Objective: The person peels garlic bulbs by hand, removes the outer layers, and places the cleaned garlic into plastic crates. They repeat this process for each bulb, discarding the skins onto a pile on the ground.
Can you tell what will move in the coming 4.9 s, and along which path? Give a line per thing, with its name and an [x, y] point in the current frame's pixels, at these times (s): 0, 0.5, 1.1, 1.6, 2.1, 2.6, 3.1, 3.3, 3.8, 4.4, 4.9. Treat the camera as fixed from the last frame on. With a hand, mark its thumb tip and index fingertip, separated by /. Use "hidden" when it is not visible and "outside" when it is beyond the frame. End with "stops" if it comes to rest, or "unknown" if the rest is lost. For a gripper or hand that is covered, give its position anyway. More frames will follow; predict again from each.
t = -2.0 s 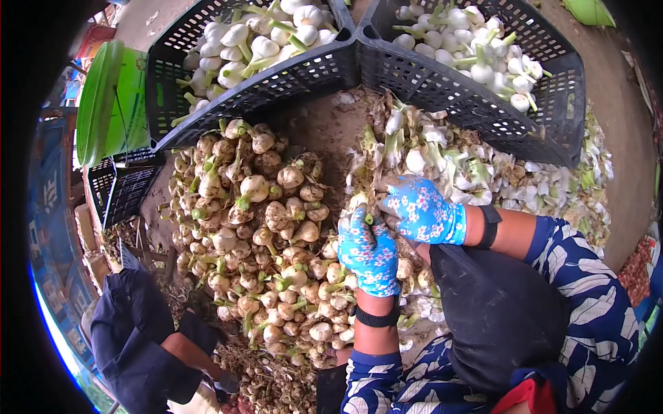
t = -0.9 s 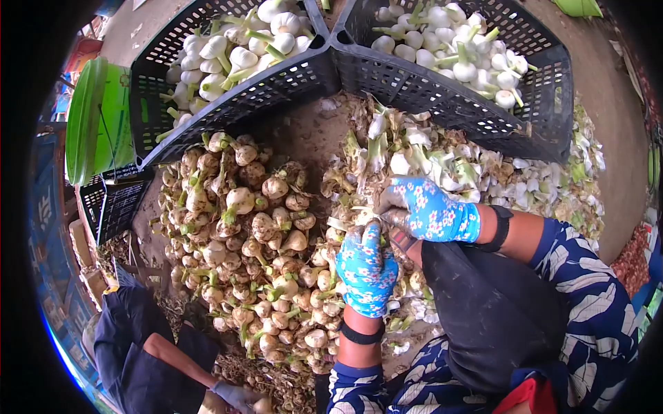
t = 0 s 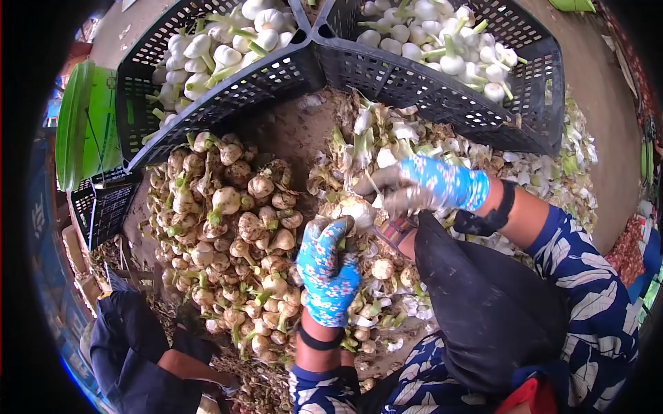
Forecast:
garlic bulb with short stem: [356, 213] [361, 220] [358, 203] [383, 241] outside hidden hidden hidden hidden hidden hidden
garlic bulb with green stem: hidden hidden hidden hidden hidden hidden hidden hidden [296, 229] [327, 220] [337, 222]
left hand: [349, 238]/[350, 223] [357, 230]/[353, 218] [358, 216]/[342, 200] [358, 247]/[359, 238] [405, 167]/[331, 105] [389, 232]/[380, 218] [358, 264]/[353, 243] [288, 250]/[276, 240] [315, 233]/[284, 217] [342, 234]/[307, 208] [351, 236]/[317, 211]
right hand: [385, 210]/[361, 190] [381, 214]/[376, 206] [380, 209]/[371, 197] [388, 199]/[384, 191] [452, 179]/[442, 167] [360, 239]/[329, 226] [354, 275]/[315, 245] [343, 262]/[310, 212] [294, 231]/[300, 213] [323, 208]/[343, 199] [351, 208]/[353, 201]

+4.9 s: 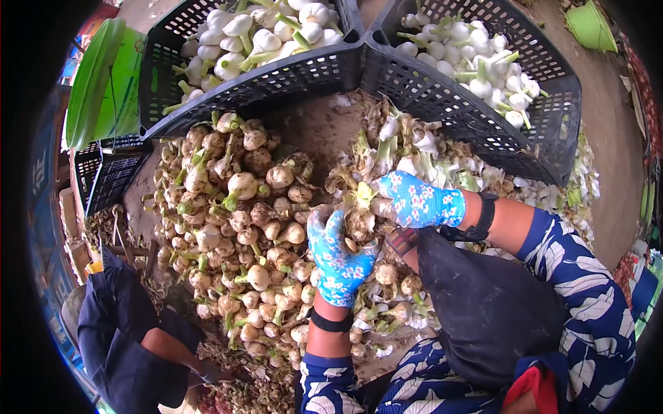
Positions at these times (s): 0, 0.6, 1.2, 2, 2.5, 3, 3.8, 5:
garlic bulb with green stem: [360, 221] [357, 215] [353, 205] [348, 189] [320, 217] [346, 205] [297, 221] [300, 12]
left hand: [372, 238]/[346, 208] [347, 221]/[351, 195] [376, 211]/[328, 195] [357, 220]/[329, 207] [311, 236]/[313, 230] [370, 235]/[362, 209] [281, 245]/[287, 236] [293, 187]/[269, 165]
right hand: [376, 210]/[377, 203] [378, 215]/[378, 216] [373, 207]/[368, 194] [375, 206]/[368, 192] [428, 193]/[416, 172] [384, 215]/[382, 205] [497, 205]/[473, 210] [419, 197]/[406, 181]

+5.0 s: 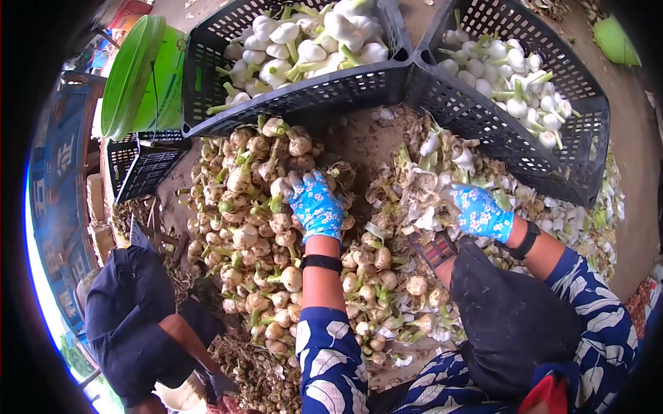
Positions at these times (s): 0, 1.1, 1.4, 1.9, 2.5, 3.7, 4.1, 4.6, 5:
large garlic bulb with thick stem: [285, 188] [408, 236] [418, 229] [421, 219] [366, 222] [398, 220] [605, 103] hidden hidden
garlic bulb with long stem: hidden hidden hidden hidden hidden hidden [328, 172] [375, 238] [390, 240]
left hand: [336, 194]/[313, 172] [405, 248]/[394, 223] [380, 230]/[406, 219] [399, 237]/[388, 223] [337, 233]/[349, 219] [376, 229]/[392, 228] [472, 253]/[440, 205] [389, 240]/[368, 220] [415, 244]/[374, 224]
right hand: [455, 213]/[444, 196] [412, 222]/[413, 224] [429, 219]/[419, 219] [430, 245]/[423, 241] [456, 220]/[452, 203] [420, 231]/[420, 221] [340, 183]/[331, 176] [401, 209]/[390, 193] [405, 220]/[403, 213]

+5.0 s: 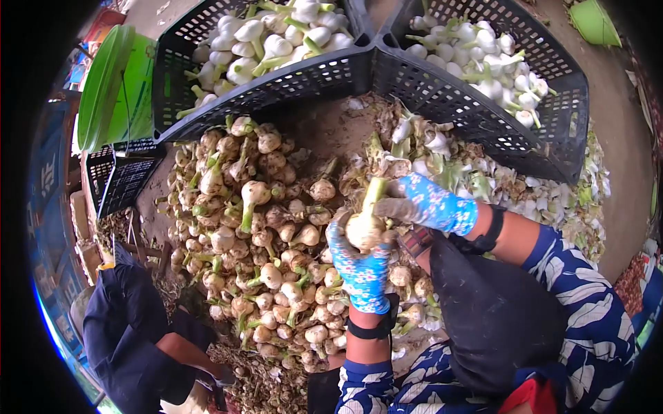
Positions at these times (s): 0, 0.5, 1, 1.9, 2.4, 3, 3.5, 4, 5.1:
garlic bulb with long stem: [364, 230] [375, 228] [366, 218] [333, 224] outside hidden hidden hidden hidden
garlic bulb with green stem: hidden hidden hidden hidden hidden hidden [314, 198] [353, 222] [368, 222]
left hand: [389, 232]/[345, 215] [391, 237]/[357, 208] [369, 222]/[360, 215] [295, 239]/[312, 229] [316, 185]/[277, 150] [273, 391]/[252, 372] [298, 234]/[280, 220] [373, 239]/[336, 209] [340, 235]/[367, 212]
right hand: [377, 208]/[375, 202] [399, 218]/[379, 214] [396, 241]/[385, 232] [429, 212]/[420, 185] [409, 215]/[403, 205] [370, 218]/[359, 203] [323, 202]/[313, 188] [379, 183]/[364, 171] [400, 226]/[387, 221]

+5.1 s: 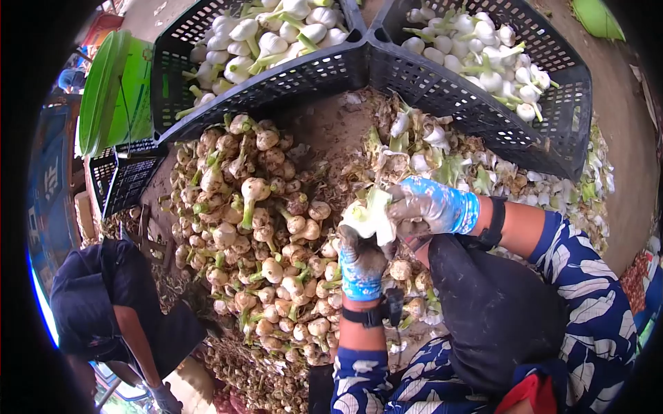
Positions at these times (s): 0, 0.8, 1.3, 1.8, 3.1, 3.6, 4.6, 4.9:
garlic bulb with green stem: [363, 218] [346, 225] [389, 198] [353, 215] hidden hidden hidden hidden
small garlic bulb with green stem: hidden hidden hidden hidden [335, 231] [346, 234] [347, 227] [491, 210]
left hand: [335, 231]/[363, 207] [345, 246]/[338, 234] [369, 220]/[360, 209] [333, 231]/[329, 203] [346, 241]/[319, 226] [360, 240]/[331, 219] [326, 241]/[328, 228] [459, 223]/[456, 198]
right hand: [394, 222]/[382, 217] [393, 228]/[386, 208] [410, 203]/[395, 197] [432, 239]/[426, 249] [336, 234]/[348, 222] [356, 228]/[349, 222] [432, 219]/[417, 210] [457, 154]/[410, 169]

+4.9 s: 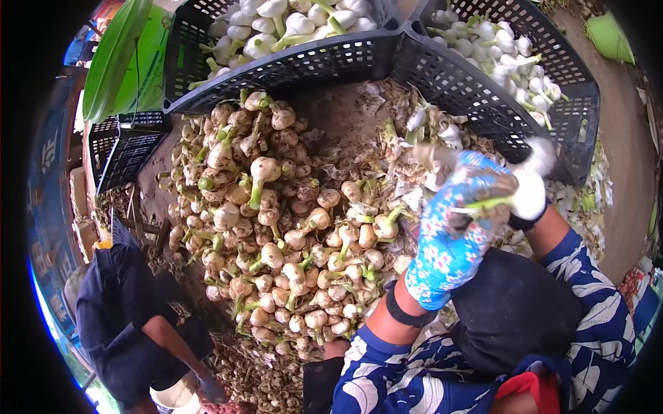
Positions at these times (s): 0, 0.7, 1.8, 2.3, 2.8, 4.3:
small garlic bulb with green stem: [524, 195] [614, 112] hidden hidden hidden hidden
lobed garlic bulb: hidden hidden [380, 208] [385, 201] [389, 220] [409, 201]
left hand: [494, 206]/[492, 182] [377, 185]/[355, 152] [388, 220]/[368, 190] [376, 210]/[375, 190] [397, 232]/[381, 197] [393, 209]/[385, 194]
right hand: [488, 145]/[438, 156] [429, 189]/[421, 184] [400, 203]/[391, 191] [411, 203]/[411, 204] [443, 166]/[431, 148] [412, 216]/[395, 190]

